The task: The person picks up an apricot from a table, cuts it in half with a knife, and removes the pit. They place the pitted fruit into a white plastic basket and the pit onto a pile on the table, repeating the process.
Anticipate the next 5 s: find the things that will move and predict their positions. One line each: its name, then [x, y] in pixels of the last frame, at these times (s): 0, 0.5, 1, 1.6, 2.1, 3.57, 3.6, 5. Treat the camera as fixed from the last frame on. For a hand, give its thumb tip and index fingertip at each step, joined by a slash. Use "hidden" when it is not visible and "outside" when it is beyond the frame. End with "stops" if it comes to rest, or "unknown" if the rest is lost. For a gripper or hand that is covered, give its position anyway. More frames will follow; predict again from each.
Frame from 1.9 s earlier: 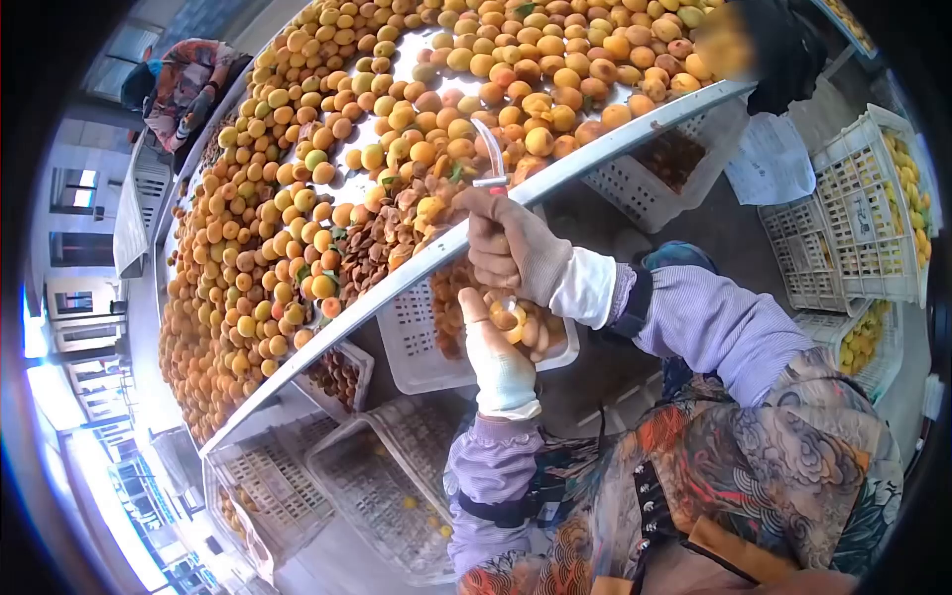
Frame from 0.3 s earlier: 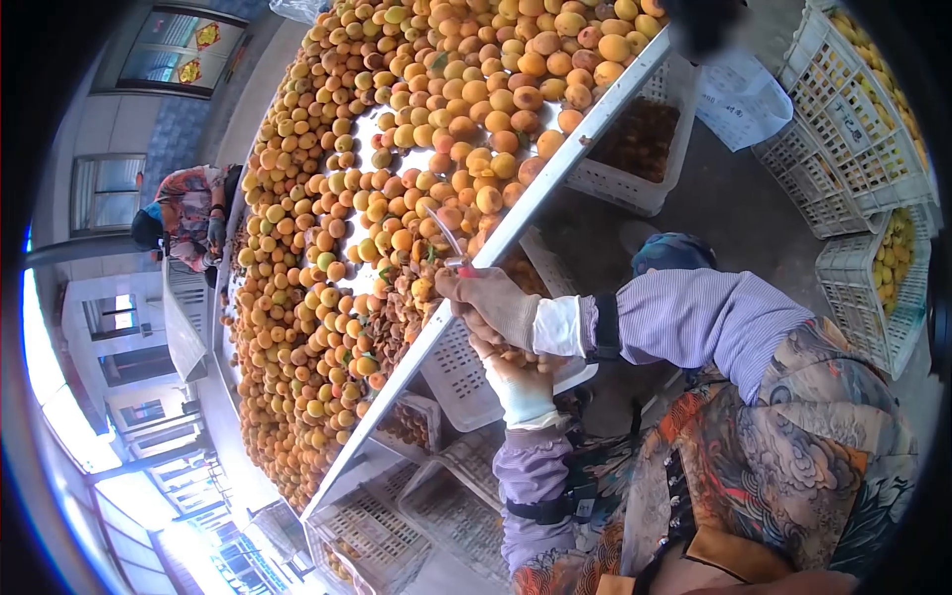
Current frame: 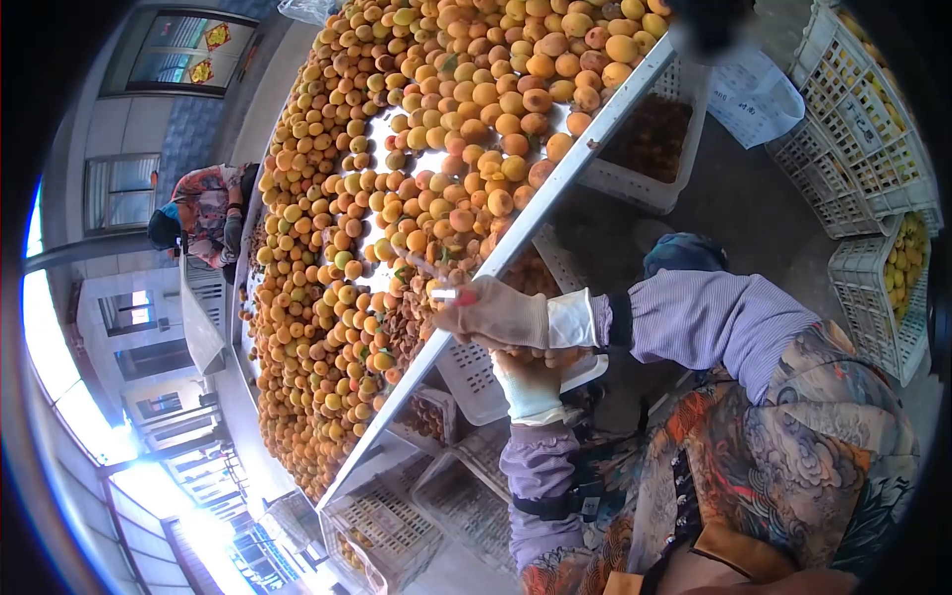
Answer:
red-handled curved knife: [454, 295] [480, 231] [500, 187] [449, 268] hidden [500, 294] [504, 285] [535, 218]
orange apricot: hidden [506, 330] [496, 297] hidden hidden hidden hidden hidden
left hand: [490, 328]/[511, 323] [469, 311]/[506, 304] [461, 285]/[487, 257] [442, 238]/[446, 234] [400, 276]/[402, 279] [470, 352]/[453, 339] [458, 348]/[444, 336] [374, 198]/[356, 196]
right hand: [440, 316]/[452, 330] [464, 253]/[467, 267] [468, 195]/[476, 221] [434, 298]/[442, 309] [476, 369]/[498, 383] [491, 315]/[495, 324] [490, 305]/[496, 322] [527, 232]/[530, 260]

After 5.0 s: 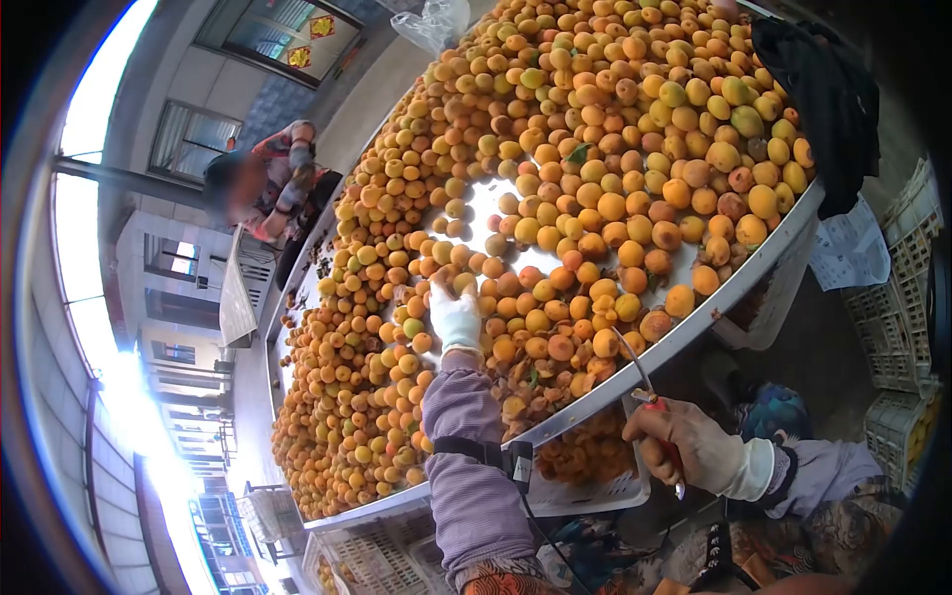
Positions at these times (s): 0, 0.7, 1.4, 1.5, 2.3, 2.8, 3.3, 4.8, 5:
red-handled curved knife: [653, 402] [580, 481] [570, 481] [571, 480] [565, 485] [556, 487] [554, 484] [535, 512] [552, 543]
yellow apricot: [463, 284] [529, 463] [533, 463] [534, 463] [537, 465] [538, 465] [539, 474] [529, 499] [521, 503]
left hand: [467, 284]/[447, 274] [517, 481]/[509, 437] [532, 485]/[513, 438] [531, 485]/[513, 438] [537, 485]/[514, 443] [531, 477]/[519, 444] [525, 483]/[528, 450] [513, 501]/[540, 487] [503, 509]/[535, 492]
right hand: [643, 417]/[634, 441] [577, 491]/[581, 508] [566, 493]/[573, 513] [566, 493]/[573, 512] [567, 492]/[575, 514] [552, 504]/[559, 509] [557, 497]/[559, 508] [540, 524]/[544, 534] [540, 525]/[546, 548]

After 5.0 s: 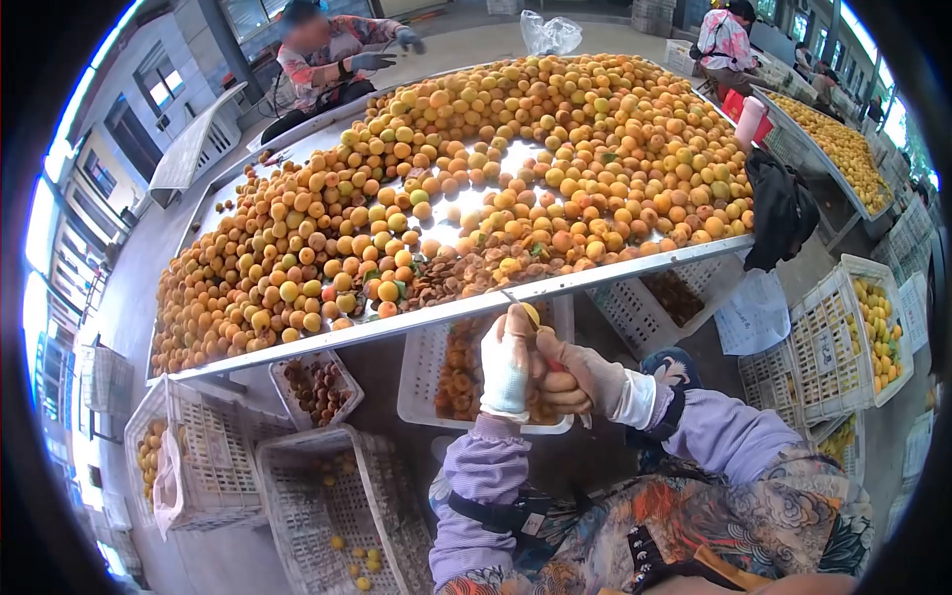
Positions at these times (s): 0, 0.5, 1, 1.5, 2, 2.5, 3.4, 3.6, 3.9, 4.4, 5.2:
red-handled curved knife: [550, 361] [564, 288] [544, 286] [531, 290] [517, 310] [515, 339] [589, 252] [594, 250] [573, 276] [582, 263] [610, 250]
yellow apricot: [525, 318] [516, 312] [521, 321] [526, 329] hidden hidden [543, 345] [557, 347] [558, 360] [554, 350] [569, 330]
left hand: [515, 310]/[533, 318] [507, 306]/[517, 302] [534, 303]/[539, 307] [509, 314]/[523, 312] [500, 327]/[514, 326] [499, 355]/[513, 345] [519, 317]/[547, 331] [542, 321]/[561, 334] [545, 328]/[566, 343] [533, 319]/[558, 338] [571, 322]/[580, 325]
right hand: [547, 335]/[540, 371] [556, 299]/[548, 324] [529, 292]/[532, 302] [521, 301]/[519, 306] [519, 319]/[524, 316] [517, 352]/[526, 339] [577, 255]/[566, 279] [581, 253]/[576, 288] [559, 277]/[563, 309] [564, 262]/[570, 290] [592, 245]/[598, 267]

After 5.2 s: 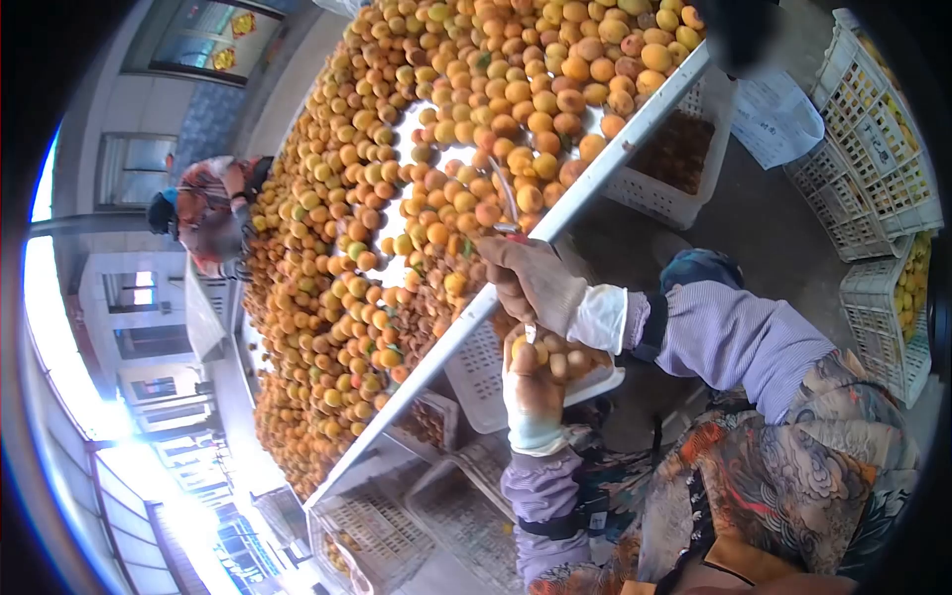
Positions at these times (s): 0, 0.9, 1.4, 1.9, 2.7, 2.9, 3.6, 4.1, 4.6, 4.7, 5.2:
red-handled curved knife: [513, 234] [542, 184] [540, 217] [514, 165] [490, 163] [495, 173] [501, 308] [494, 350] [501, 257] [495, 271] [520, 217]
yellow apricot: hidden hidden hidden hidden [387, 165] [396, 175] [437, 310] [463, 359] [539, 344] stops
left hand: [521, 345]/[538, 334] [411, 295]/[429, 304] [373, 270]/[364, 267] [376, 190]/[352, 185] [392, 161]/[376, 154] [403, 172]/[390, 163] [408, 330]/[424, 295] [432, 379]/[449, 335] [508, 346]/[531, 316] [510, 348]/[533, 318] [506, 354]/[530, 312]
right hand: [488, 246]/[511, 269] [516, 192]/[534, 224] [516, 230]/[535, 263] [493, 184]/[506, 204] [473, 168]/[486, 202] [484, 189]/[489, 208] [501, 322]/[500, 337] [493, 358]/[502, 376] [479, 279]/[488, 302] [474, 299]/[486, 318] [499, 216]/[513, 248]

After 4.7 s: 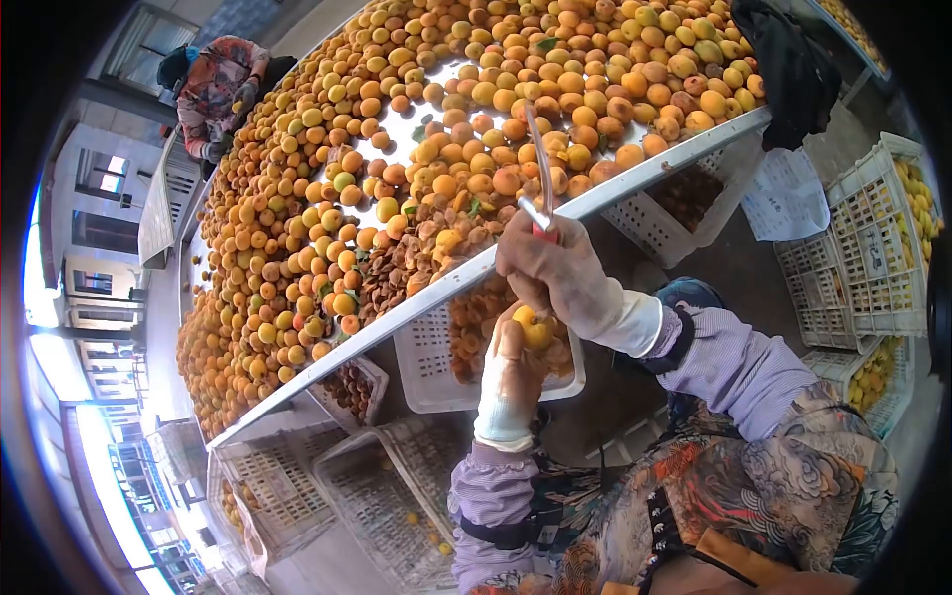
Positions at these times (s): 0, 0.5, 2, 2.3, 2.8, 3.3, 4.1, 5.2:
red-handled curved knife: [544, 223] [566, 186] [488, 329] [485, 332] [491, 340] [486, 328] [465, 362] [473, 355]
yellow apricot: [533, 327] [535, 321] [450, 316] [451, 316] [456, 320] [456, 319] [434, 336] [444, 329]
left hand: [503, 321]/[530, 298] [501, 326]/[530, 290] [417, 335]/[450, 297] [417, 335]/[444, 293] [438, 334]/[443, 293] [451, 326]/[450, 295] [431, 350]/[430, 309] [431, 337]/[440, 311]
right hand: [513, 245]/[513, 272] [544, 177]/[549, 213] [494, 335]/[508, 368] [495, 340]/[511, 380] [495, 349]/[508, 382] [495, 351]/[490, 362] [462, 359]/[470, 378] [477, 361]/[488, 394]

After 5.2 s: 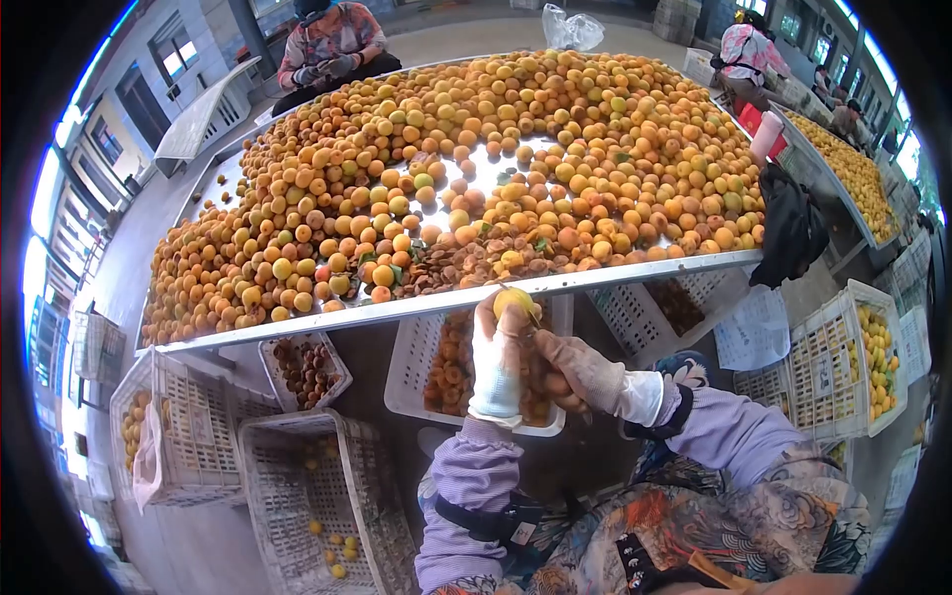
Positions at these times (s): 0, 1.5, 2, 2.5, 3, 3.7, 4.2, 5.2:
red-handled curved knife: [538, 330] [536, 339] [538, 341] [542, 351] [530, 355] [543, 293] [524, 307] [519, 301]
yellow apricot: [515, 308] [528, 322] [532, 324] [523, 318] [495, 317] [512, 322] [522, 325] [465, 346]
left hand: [509, 306]/[512, 296] [511, 312]/[537, 320] [520, 311]/[537, 317] [511, 308]/[528, 314] [476, 309]/[506, 311] [526, 311]/[527, 310] [483, 319]/[506, 322] [433, 327]/[477, 329]
right hand: [542, 334]/[533, 369] [543, 342]/[530, 368] [541, 348]/[525, 357] [544, 332]/[541, 372] [543, 357]/[528, 362] [528, 299]/[526, 305] [518, 318]/[525, 317] [509, 310]/[509, 312]

